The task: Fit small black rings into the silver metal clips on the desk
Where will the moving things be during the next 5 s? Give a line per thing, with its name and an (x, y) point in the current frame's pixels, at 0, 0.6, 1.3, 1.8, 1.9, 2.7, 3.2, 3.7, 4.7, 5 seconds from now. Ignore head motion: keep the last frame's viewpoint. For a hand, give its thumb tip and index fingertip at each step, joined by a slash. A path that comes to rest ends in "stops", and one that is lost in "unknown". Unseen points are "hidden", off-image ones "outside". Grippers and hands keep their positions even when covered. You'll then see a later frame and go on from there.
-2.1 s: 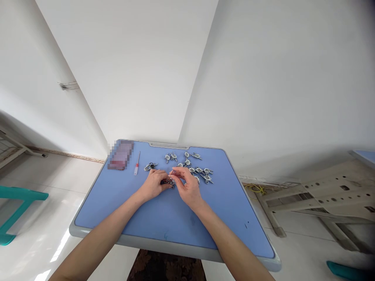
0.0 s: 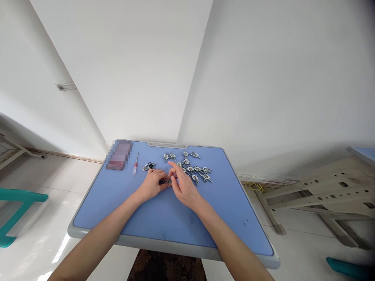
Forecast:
red-handled screwdriver: (174, 174) (186, 171) (174, 180) (180, 172) (182, 172) (177, 177) (178, 172) stops
right hand: (173, 176)/(167, 162) (184, 173)/(180, 160) (179, 181)/(173, 181) (184, 167)/(175, 168) (183, 167)/(175, 167) (178, 170)/(175, 171) (179, 170)/(177, 162) (178, 171)/(173, 158) (177, 171)/(177, 166) (177, 172)/(174, 164)

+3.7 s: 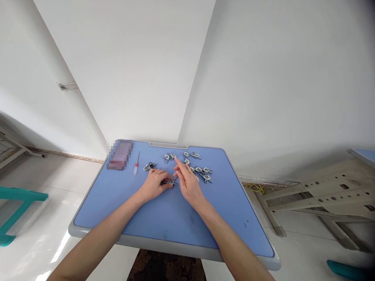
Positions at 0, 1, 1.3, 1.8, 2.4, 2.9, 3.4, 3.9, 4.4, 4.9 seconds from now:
red-handled screwdriver: (177, 174) (179, 172) (179, 172) (177, 174) (178, 182) (178, 176) hidden hidden hidden (180, 179)
left hand: (173, 184)/(172, 182) (173, 185)/(172, 183) (172, 184)/(172, 183) (172, 185)/(172, 183) (172, 185)/(171, 183) (172, 185)/(172, 182) (169, 184)/(165, 183) (167, 180)/(167, 183) (169, 179)/(171, 180) (169, 177)/(170, 179)
right hand: (179, 171)/(174, 158) (178, 171)/(178, 166) (178, 172)/(175, 164) (179, 171)/(174, 162) (176, 181)/(175, 183) (179, 176)/(177, 179) (177, 180)/(175, 182) (176, 180)/(175, 182) (172, 179)/(170, 181) (173, 176)/(171, 180)

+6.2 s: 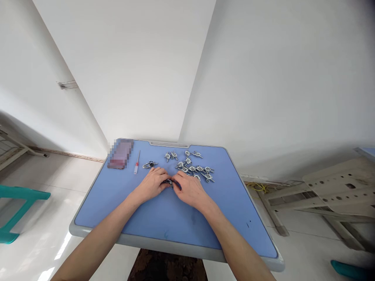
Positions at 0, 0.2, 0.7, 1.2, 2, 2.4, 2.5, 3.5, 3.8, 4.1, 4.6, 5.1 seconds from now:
red-handled screwdriver: (176, 183) (176, 186) (176, 184) (177, 184) (179, 181) (175, 180) (175, 180) (180, 177) stops
silver ring-shaped cover plate: hidden hidden hidden hidden hidden hidden hidden (171, 173) (171, 173) (169, 174) (166, 174) (161, 174)
left hand: (170, 184)/(171, 181) (170, 180)/(171, 182) (161, 175)/(164, 175) (169, 177)/(170, 180) (170, 176)/(172, 179) (173, 180)/(170, 178) (173, 179)/(170, 177) (173, 176)/(171, 172) (170, 174)/(170, 172) (170, 174)/(169, 171) (166, 173)/(170, 174) (159, 174)/(164, 174)
right hand: (175, 182)/(174, 183) (173, 185)/(173, 184) (173, 184)/(172, 182) (174, 184)/(173, 183) (175, 180)/(172, 178) (175, 180)/(170, 178) (175, 180)/(170, 179) (178, 174)/(174, 175) stops

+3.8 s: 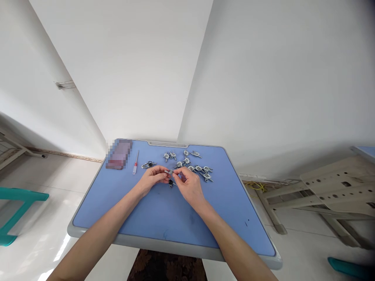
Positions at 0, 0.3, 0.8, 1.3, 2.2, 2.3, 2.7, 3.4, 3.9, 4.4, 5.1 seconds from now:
red-handled screwdriver: (179, 176) (178, 177) (177, 177) (177, 176) (189, 171) (193, 168) (196, 171) (183, 181) (185, 169) (185, 174) (190, 169)
silver metal clip with black center: hidden hidden hidden hidden (186, 178) (186, 178) (186, 178) (179, 182) (174, 183) (175, 183) (172, 187)
silver ring-shaped cover plate: (170, 173) (168, 174) (165, 174) (160, 174) (153, 174) (152, 174) (148, 174) stops
left hand: (168, 174)/(169, 172) (168, 174)/(168, 171) (165, 173)/(169, 174) (158, 174)/(163, 174) (160, 171)/(163, 172) (167, 175)/(170, 174) (170, 179)/(171, 181) (164, 178)/(170, 175) (176, 187)/(171, 182) (174, 186)/(176, 180) (167, 184)/(180, 185)
right hand: (177, 173)/(174, 175) (175, 175)/(172, 177) (174, 175)/(171, 178) (175, 175)/(171, 175) (185, 168)/(181, 170) (188, 166)/(184, 167) (192, 171)/(189, 174) (181, 183)/(177, 181) (187, 165)/(182, 167) (186, 164)/(183, 164) (191, 162)/(190, 163)

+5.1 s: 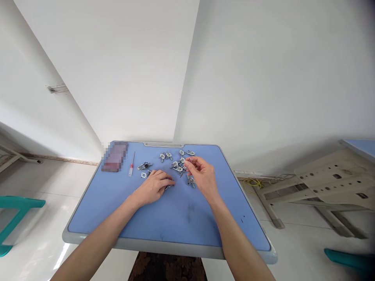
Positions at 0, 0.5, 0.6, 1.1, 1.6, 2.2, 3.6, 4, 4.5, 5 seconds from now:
red-handled screwdriver: (185, 169) (178, 175) (177, 175) (177, 173) (178, 176) (178, 173) (175, 172) stops
left hand: (164, 184)/(177, 185) (169, 187)/(171, 181) (169, 187)/(171, 183) (170, 187)/(168, 184) stops
right hand: (186, 161)/(185, 162) (176, 170)/(175, 170) (175, 171)/(174, 172) (174, 171)/(173, 172) (172, 174)/(172, 177) (178, 173)/(172, 171) (177, 171)/(169, 163) (176, 171)/(168, 163) (176, 171)/(176, 153) (175, 170)/(176, 161)

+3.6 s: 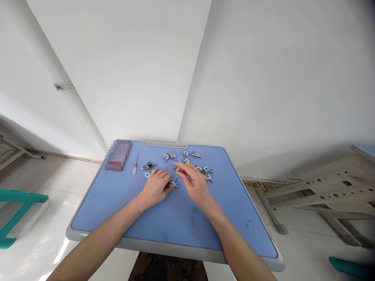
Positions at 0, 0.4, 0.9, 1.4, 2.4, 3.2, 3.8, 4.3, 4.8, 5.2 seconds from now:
red-handled screwdriver: (179, 173) (178, 172) (178, 173) (179, 171) (179, 172) (179, 178) (178, 180) (186, 192) (197, 212) (179, 188)
left hand: (172, 186)/(170, 185) (172, 186)/(170, 185) (173, 186)/(169, 184) (173, 186)/(170, 184) (173, 186)/(169, 184) (173, 187)/(170, 184) (169, 178)/(167, 183) (164, 175)/(164, 178) (161, 173)/(161, 177) (159, 174)/(159, 177)
right hand: (181, 172)/(173, 164) (180, 172)/(172, 163) (180, 172)/(180, 154) (179, 171)/(180, 162) (182, 171)/(177, 162) (179, 178)/(176, 181) (173, 177)/(171, 181) unknown

